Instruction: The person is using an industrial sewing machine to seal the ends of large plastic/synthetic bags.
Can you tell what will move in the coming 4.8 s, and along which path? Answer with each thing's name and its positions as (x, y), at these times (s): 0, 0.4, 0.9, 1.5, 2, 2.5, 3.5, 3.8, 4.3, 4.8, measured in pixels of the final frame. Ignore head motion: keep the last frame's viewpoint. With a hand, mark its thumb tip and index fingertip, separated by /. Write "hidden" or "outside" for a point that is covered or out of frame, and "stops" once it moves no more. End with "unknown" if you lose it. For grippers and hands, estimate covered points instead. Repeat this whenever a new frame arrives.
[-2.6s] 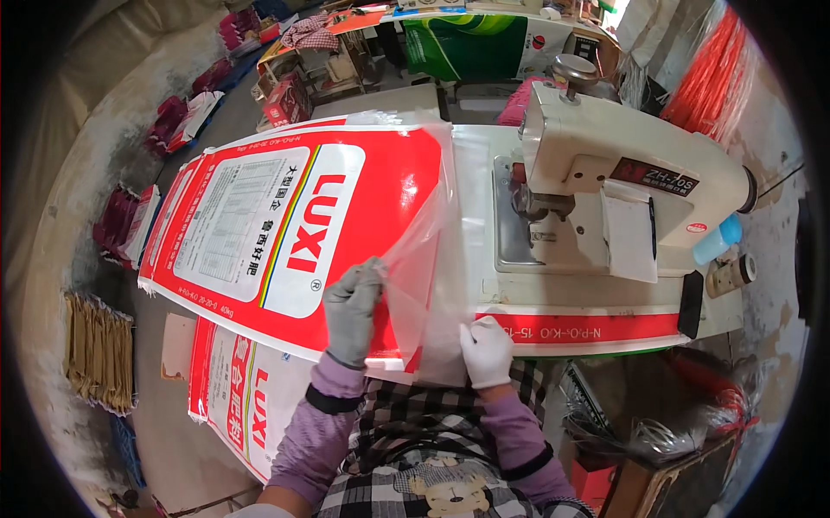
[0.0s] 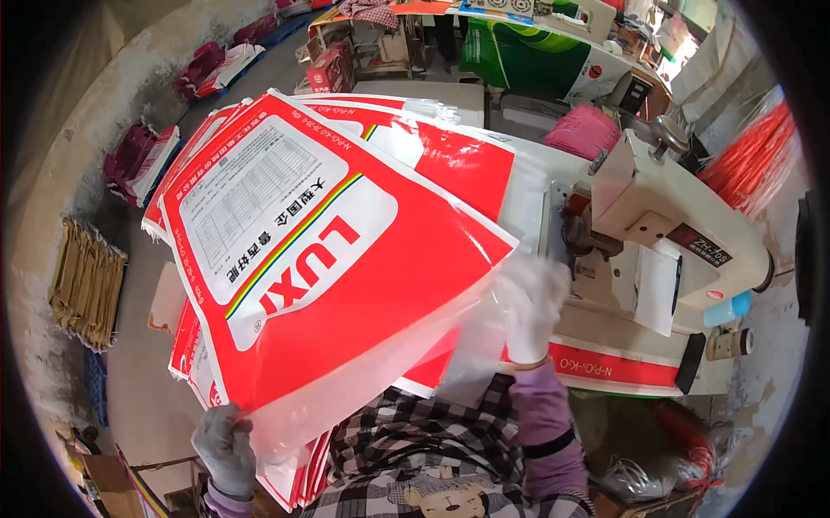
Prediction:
red and white LUXI fertilizer bag: (318, 265) (318, 267) (416, 241) (450, 284) (477, 206) (433, 203) (479, 205) (464, 203) (462, 218) (471, 221)
left hand: (247, 425)/(238, 415) (243, 448)/(243, 426) (419, 104)/(432, 89) (532, 224)/(541, 224) (479, 324)/(507, 308) (480, 374)/(472, 380) (500, 352)/(506, 333) (513, 420)/(519, 398) (482, 440)/(485, 419) (541, 406)/(547, 396)
right hand: (512, 286)/(538, 262) (509, 247)/(505, 235) (517, 363)/(514, 346) (521, 441)/(522, 430) (530, 361)/(544, 333) (454, 344)/(449, 334) (507, 336)/(516, 328) (530, 285)/(530, 292) (519, 336)/(528, 315) (494, 388)/(495, 366)

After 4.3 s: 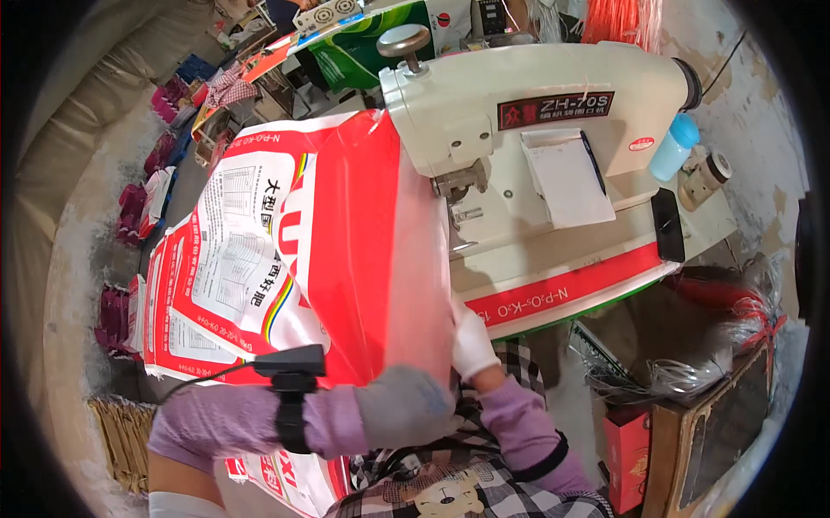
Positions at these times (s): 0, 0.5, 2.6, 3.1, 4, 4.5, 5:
red and white LUXI fertilizer bag: (318, 246) (308, 253) (305, 269) (299, 266) (288, 228) (221, 330) (261, 458)
left hand: (435, 428)/(433, 407) (464, 379)/(465, 366) (384, 404)/(407, 387) (420, 256)/(422, 221) (231, 336)/(235, 311) (262, 470)/(269, 468) outside
right hand: (443, 313)/(446, 289) (431, 374)/(424, 353) (415, 409)/(411, 400) (428, 410)/(425, 406) (378, 353)/(376, 345) (340, 266)/(329, 234) (344, 377)/(336, 368)

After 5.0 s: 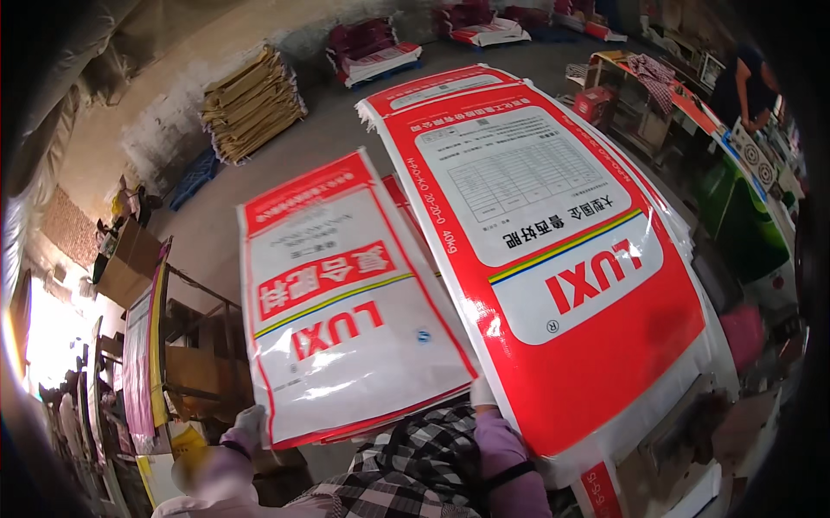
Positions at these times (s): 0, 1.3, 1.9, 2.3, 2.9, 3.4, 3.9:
red and white LUXI fertilizer bag: (340, 300) (364, 296) stops
red and white LUXI fertilizer bag: (558, 253) (566, 256) (561, 233) (555, 230) (560, 228) (544, 288) (522, 278)
left hand: (259, 406)/(263, 406) (612, 392)/(610, 399) (549, 428)/(578, 383) (530, 396)/(528, 383) (583, 422)/(577, 412) (365, 399)/(385, 390) (346, 391)/(371, 381)
right hand: (479, 362)/(483, 347) (581, 459)/(586, 457) (552, 424)/(557, 427) (550, 426)/(551, 424) (544, 393)/(537, 386) (651, 426)/(665, 425) (653, 405)/(655, 405)

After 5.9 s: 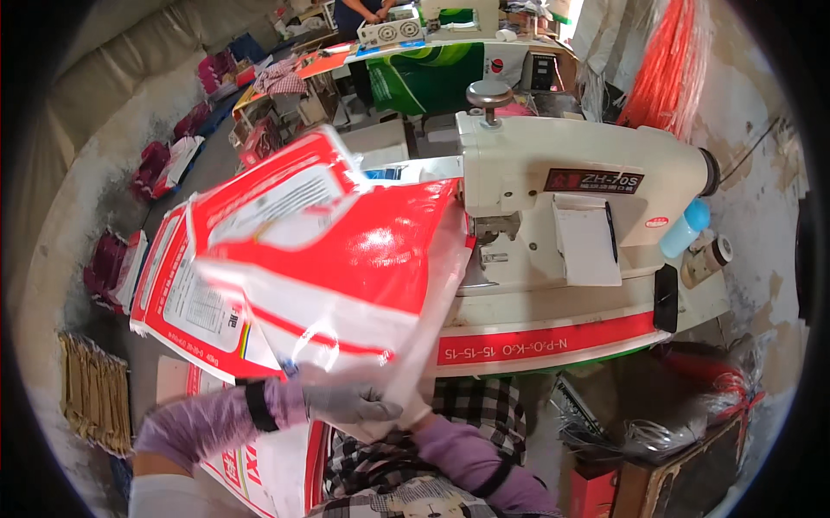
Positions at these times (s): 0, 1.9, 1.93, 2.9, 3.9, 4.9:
red and white LUXI fertilizer bag: (337, 265) (335, 282) (333, 286) (329, 276) (316, 286) (308, 290)
left hand: (399, 407)/(400, 409) (410, 425)/(413, 407) (426, 420)/(424, 403) (391, 435)/(398, 427) (253, 321)/(261, 297) (444, 333)/(462, 303)
right hand: (406, 360)/(409, 350) (450, 395)/(449, 376) (455, 392)/(449, 381) (443, 293)/(445, 299) (403, 428)/(403, 417) (421, 431)/(426, 429)

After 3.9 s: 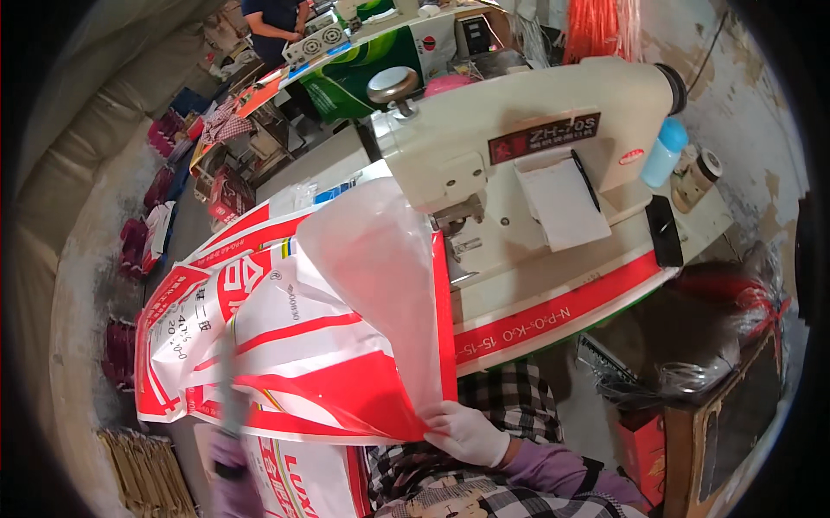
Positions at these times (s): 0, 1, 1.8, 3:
red and white LUXI fertilizer bag: (305, 324) (298, 329) (308, 324) (259, 379)
left hand: (258, 371)/(259, 346) (446, 334)/(456, 299) (297, 438)/(248, 402) (332, 505)/(329, 499)
right hand: (426, 439)/(424, 428) (443, 441)/(449, 437) (468, 397)/(466, 390) (398, 249)/(397, 227)

